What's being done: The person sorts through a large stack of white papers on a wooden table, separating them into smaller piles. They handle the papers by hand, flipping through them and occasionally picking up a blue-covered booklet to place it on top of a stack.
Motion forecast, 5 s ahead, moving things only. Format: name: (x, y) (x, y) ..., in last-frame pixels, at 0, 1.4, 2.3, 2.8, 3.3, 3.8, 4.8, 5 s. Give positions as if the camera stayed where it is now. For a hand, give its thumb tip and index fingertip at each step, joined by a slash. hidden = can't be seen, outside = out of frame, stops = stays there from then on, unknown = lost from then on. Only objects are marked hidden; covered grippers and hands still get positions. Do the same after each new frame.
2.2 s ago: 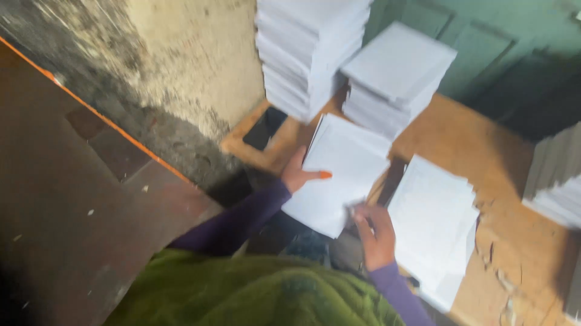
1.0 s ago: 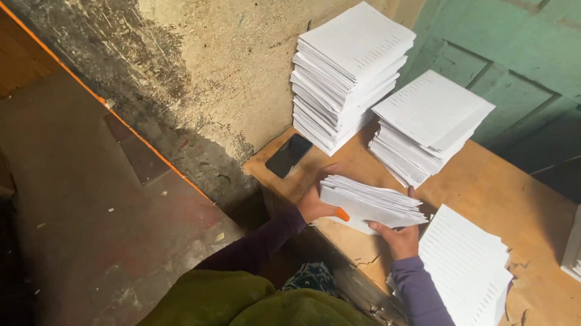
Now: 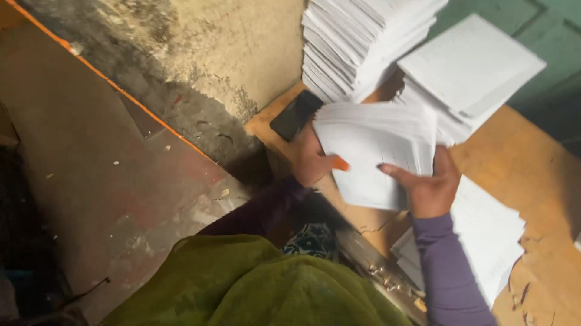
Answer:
bundle of white lined booklets: (377, 154) (394, 160) outside outside outside outside stops
left hand: (352, 164)/(330, 118) (363, 177)/(342, 146) outside (535, 276)/(573, 257) (489, 229)/(511, 198) (449, 208)/(457, 188) (416, 206)/(424, 193) (421, 210)/(430, 197)
right hand: (375, 167)/(412, 146) (364, 180)/(400, 157) outside outside outside outside outside outside

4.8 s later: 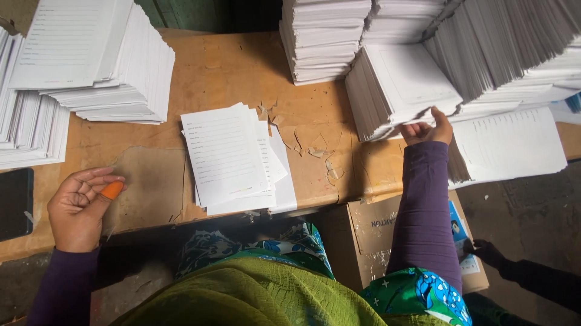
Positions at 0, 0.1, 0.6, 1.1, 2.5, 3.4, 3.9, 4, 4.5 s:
thick stack of table-printed sheets: (407, 83) (409, 86) (411, 83) (405, 83) (366, 230) (341, 154) (315, 147) (316, 149) (305, 146)
left hand: (120, 187)/(110, 174) (127, 186)/(117, 173) (131, 192)/(121, 175) (124, 199)/(114, 180) (362, 182)/(352, 201) (325, 165)/(285, 160) (306, 182)/(285, 152) (288, 188)/(280, 163) (221, 205)/(219, 195)
right hand: (433, 111)/(423, 123) (440, 103)/(434, 117) (446, 102)/(437, 115) (432, 100)/(418, 114) unknown

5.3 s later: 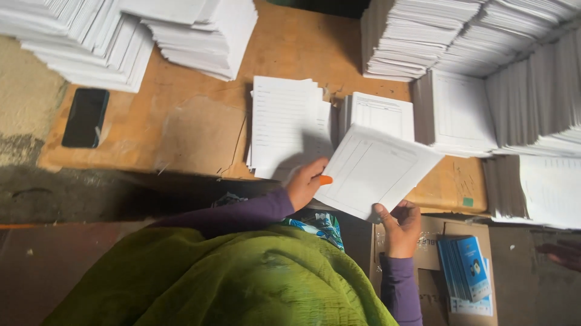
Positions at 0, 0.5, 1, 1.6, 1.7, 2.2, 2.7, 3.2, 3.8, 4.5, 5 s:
folded table-printed insert: (377, 172) (359, 213) (383, 179) (410, 155) (407, 150) (400, 145) (318, 124) (287, 125) hidden hidden hidden
folded lined form with blue inside: (283, 127) (283, 127) (283, 127) (285, 120) (284, 120) (286, 120) (249, 115) (267, 121) (278, 125) (280, 130) (280, 130)
left hand: (330, 176)/(330, 158) (307, 175)/(320, 181) (304, 172)/(308, 165) (312, 158)/(291, 147) (307, 156)/(293, 150) (299, 146)/(291, 146) (224, 129)/(231, 121) (230, 134)/(233, 121) (233, 138)/(241, 134) (246, 138)/(248, 131) (242, 138)/(246, 132)
right hand: (376, 205)/(396, 202) (375, 220)/(368, 191) (376, 198)/(392, 186) (400, 188)/(418, 178) (398, 186)/(415, 175) (394, 184)/(409, 171) (331, 141)/(340, 125) (294, 130)/(301, 115) (295, 135)/(300, 118) (306, 138)/(304, 125) (306, 139)/(301, 124)

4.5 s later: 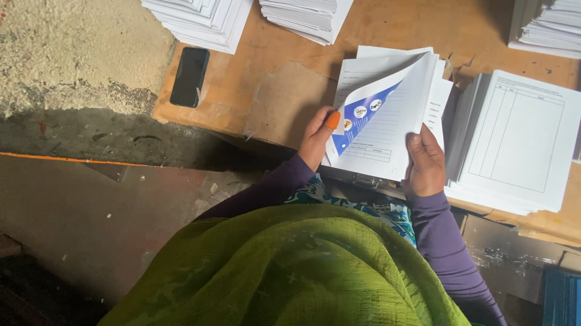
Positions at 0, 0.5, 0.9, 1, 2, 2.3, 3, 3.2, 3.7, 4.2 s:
folded lined form with blue inside: (381, 118) (383, 117) (385, 120) (385, 117) (369, 118) (310, 104) (298, 113) stops
folded table-printed insert: (521, 139) (521, 139) (521, 139) (521, 139) (521, 139) (521, 139) (514, 146) (445, 150) (521, 129) outside
left hand: (339, 122)/(343, 113) (334, 122)/(339, 114) (341, 127)/(346, 121) (364, 174)/(367, 127) (314, 127)/(336, 121) (294, 121)/(301, 111) (427, 162)/(437, 148) (422, 145)/(416, 126) (404, 147)/(397, 119) (418, 153)/(395, 135)
right hand: (414, 132)/(413, 114) (414, 134)/(411, 114) (394, 139)/(406, 112) (388, 143)/(409, 112) (386, 151)/(406, 119) (452, 141)/(480, 125) (470, 168)/(479, 163) (411, 179)/(426, 171) (508, 172)/(517, 196) (565, 197)/outside

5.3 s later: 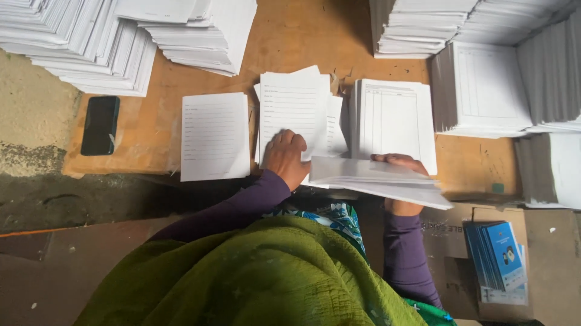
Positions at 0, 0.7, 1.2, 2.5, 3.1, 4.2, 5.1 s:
folded table-printed insert: (379, 181) (400, 115) (292, 122) hidden hidden hidden hidden
folded lined form with blue inside: (292, 118) (274, 115) (240, 112) (212, 136) stops
folded table-printed insert: (396, 122) (396, 122) (396, 122) (316, 150) (324, 181) (460, 156) (433, 146)
folded lined form with blue inside: hidden hidden hidden hidden (297, 127) (315, 131) (291, 112)
left hand: (310, 158)/(301, 151) (241, 132)/(251, 129) (214, 130)/(232, 118) (312, 145)/(311, 132) (279, 169)/(298, 169) (338, 139)/(345, 147) (310, 168)/(288, 145)
right hand: (408, 191)/(389, 163) (403, 156)/(414, 161) (316, 134)/(322, 123) (303, 182)/(308, 160) (341, 178)/(334, 159) (458, 175)/(462, 181) (436, 167)/(445, 174)

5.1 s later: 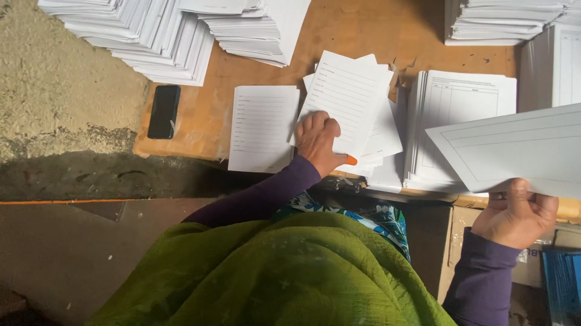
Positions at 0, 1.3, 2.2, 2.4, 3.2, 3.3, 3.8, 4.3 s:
folded table-printed insert: (513, 152) (353, 111) hidden hidden hidden hidden hidden hidden
folded lined form with blue inside: (340, 104) (294, 98) (265, 128) stops
folded table-printed insert: (468, 101) (468, 101) (473, 128) (472, 130) (389, 183) (385, 207) (408, 176) (535, 125)
left hand: (355, 164)/(334, 139) (271, 120)/(285, 112) (253, 132)/(245, 118) (300, 134)/(295, 120) (327, 158)/(350, 150) (326, 174)/(354, 170) (354, 178)/(359, 157) (397, 145)/(364, 125)
right hand: (513, 177)/(524, 187) (367, 131)/(376, 120) (422, 155)/(449, 140) (432, 153)/(449, 142) (400, 177)/(404, 158) (410, 188)/(395, 161) (437, 180)/(427, 167) (507, 172)/(520, 175)

